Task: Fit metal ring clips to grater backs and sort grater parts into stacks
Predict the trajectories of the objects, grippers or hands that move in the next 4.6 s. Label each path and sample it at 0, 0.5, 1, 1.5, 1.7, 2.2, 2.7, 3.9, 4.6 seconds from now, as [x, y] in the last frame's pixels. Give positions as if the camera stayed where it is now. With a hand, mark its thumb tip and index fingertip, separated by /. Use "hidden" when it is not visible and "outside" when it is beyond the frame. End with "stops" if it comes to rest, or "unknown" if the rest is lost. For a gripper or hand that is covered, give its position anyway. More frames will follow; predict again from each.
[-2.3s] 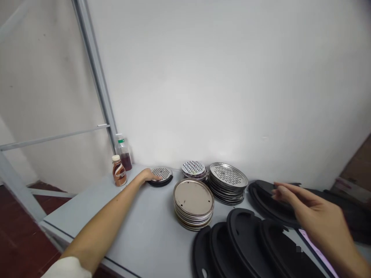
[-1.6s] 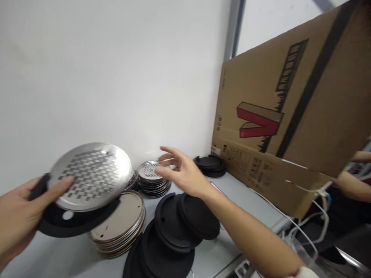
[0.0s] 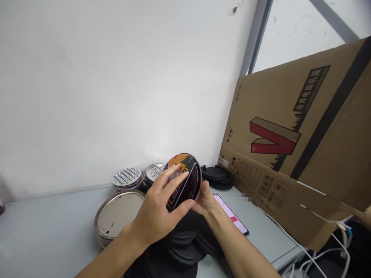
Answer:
black round plastic holder: [184, 224] [184, 224] [184, 224] [184, 224] [184, 224] [184, 224] [184, 224] [147, 211] outside
perforated steel lid: [196, 179] [176, 181] [181, 178] [176, 175] [178, 175] [172, 171] [163, 172] stops
round steel tin base: [181, 181] [155, 163] [130, 165] [122, 203] stops
grey perforated disc: hidden [173, 179] [170, 174] [168, 175] [165, 179] [132, 162] [131, 175] [128, 175] [128, 175]
metal wire clip: hidden hidden hidden hidden hidden hidden hidden [166, 177] [145, 222]
left hand: [187, 198]/[189, 173] [141, 157]/[147, 149] [120, 158]/[117, 148] [138, 185]/[138, 174] [163, 181]/[149, 163] [124, 158]/[123, 156] [128, 181]/[133, 179] [125, 190]/[136, 181] [138, 231]/[149, 214]
right hand: [204, 182]/[177, 165] [197, 164]/[172, 167] [190, 165]/[179, 164] [184, 169]/[179, 166] [184, 169]/[184, 170] [180, 164]/[182, 158] [173, 167]/[174, 161] [166, 179]/[159, 172] [160, 228]/[143, 215]

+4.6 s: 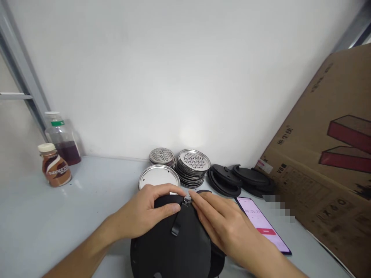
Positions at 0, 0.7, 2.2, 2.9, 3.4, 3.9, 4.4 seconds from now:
black round plastic holder: [171, 241] [176, 241] [232, 169] [227, 168] stops
black round plastic holder: hidden hidden [233, 234] [232, 217] [182, 178] [170, 223] [163, 236]
metal wire clip: hidden hidden hidden hidden [212, 167] [200, 184] [192, 193]
left hand: [181, 205]/[190, 193] [180, 207]/[184, 196] [239, 172]/[239, 175] [256, 243]/[267, 222] [188, 181]/[201, 168] [181, 193]/[189, 188] [174, 202]/[180, 199]
right hand: [201, 210]/[186, 193] [197, 208]/[182, 199] [241, 207]/[233, 207] [242, 182]/[242, 190] [203, 174]/[204, 156] [205, 185]/[206, 185] [198, 194]/[192, 188]

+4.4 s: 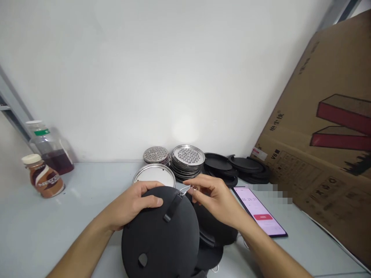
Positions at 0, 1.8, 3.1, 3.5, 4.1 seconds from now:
black round plastic holder: [161, 234] hidden [223, 164] [219, 161] [219, 161]
black round plastic holder: [217, 224] [217, 224] [217, 224] [204, 203] [182, 169]
right hand: [190, 190]/[184, 185] [202, 205]/[186, 210] unknown

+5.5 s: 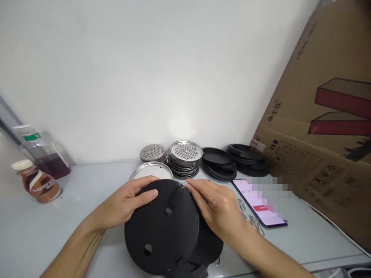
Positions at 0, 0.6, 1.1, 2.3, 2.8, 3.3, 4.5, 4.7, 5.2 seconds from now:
black round plastic holder: [162, 226] [174, 211] hidden [216, 153] stops
black round plastic holder: [209, 243] [209, 243] [209, 243] [222, 180] [161, 196] [162, 199] [176, 213] stops
metal wire clip: [183, 185] [185, 176] [262, 171] hidden hidden hidden hidden hidden hidden
metal wire clip: hidden hidden hidden [252, 183] [184, 168] [186, 176] stops
right hand: [192, 190]/[184, 183] [194, 174]/[184, 176] [269, 176]/[261, 180] [241, 209]/[234, 207] [189, 173]/[181, 166] [192, 179]/[185, 174] [195, 178]/[187, 172] [197, 174]/[186, 179] [195, 173]/[185, 176]

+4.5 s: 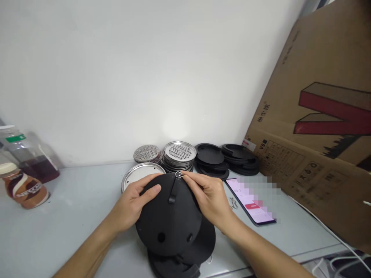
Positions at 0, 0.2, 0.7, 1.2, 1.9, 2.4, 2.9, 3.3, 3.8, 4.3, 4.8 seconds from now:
black round plastic holder: [169, 214] [170, 212] [171, 214] [173, 217] [162, 212] [226, 150] [209, 154] stops
black round plastic holder: [200, 246] [200, 246] [200, 246] [200, 246] [200, 246] [200, 246] [200, 246] [192, 225] [196, 213] [165, 220] [136, 255]
metal wire clip: [179, 175] [179, 173] [180, 175] [179, 177] [216, 151] [225, 200] hidden hidden hidden hidden hidden
metal wire clip: hidden hidden hidden hidden hidden hidden hidden hidden hidden [179, 169] [169, 203]
left hand: [161, 186]/[167, 172] [160, 185]/[166, 171] [163, 188]/[168, 174] [163, 190]/[169, 176] [158, 183]/[158, 171] [247, 150]/[259, 149] [227, 182]/[230, 180] [204, 272]/[203, 259] [203, 215]/[207, 222] [166, 166]/[167, 175] [160, 197]/[159, 210]
right hand: [187, 178]/[179, 173] [189, 174]/[178, 179] [187, 173]/[178, 177] [187, 176]/[183, 174] [226, 155]/[218, 155] [231, 203]/[226, 202] [234, 204]/[228, 207] [223, 201]/[216, 202] [226, 203]/[220, 200] [185, 173]/[177, 165] [174, 201]/[163, 205]

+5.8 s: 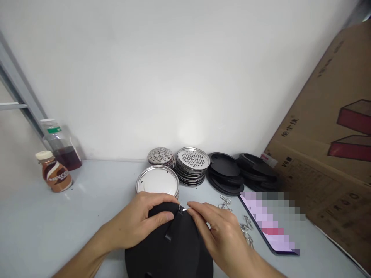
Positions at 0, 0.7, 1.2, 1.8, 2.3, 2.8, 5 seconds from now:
black round plastic holder: [166, 247] [170, 257] [164, 261] [166, 257] [171, 254] [175, 247] [187, 237]
metal wire clip: [183, 208] [192, 221] [184, 211] [186, 213] [185, 213] [184, 201] hidden
left hand: [173, 213]/[181, 205] [177, 218]/[186, 208] [176, 215]/[183, 207] [176, 218]/[183, 209] [176, 219]/[181, 210] [175, 209]/[177, 199] [171, 199]/[174, 183]
right hand: [193, 214]/[185, 207] [197, 217]/[178, 207] [190, 212]/[179, 211] [196, 218]/[185, 218] [199, 223]/[184, 207] [193, 203]/[188, 199] [197, 218]/[187, 206]

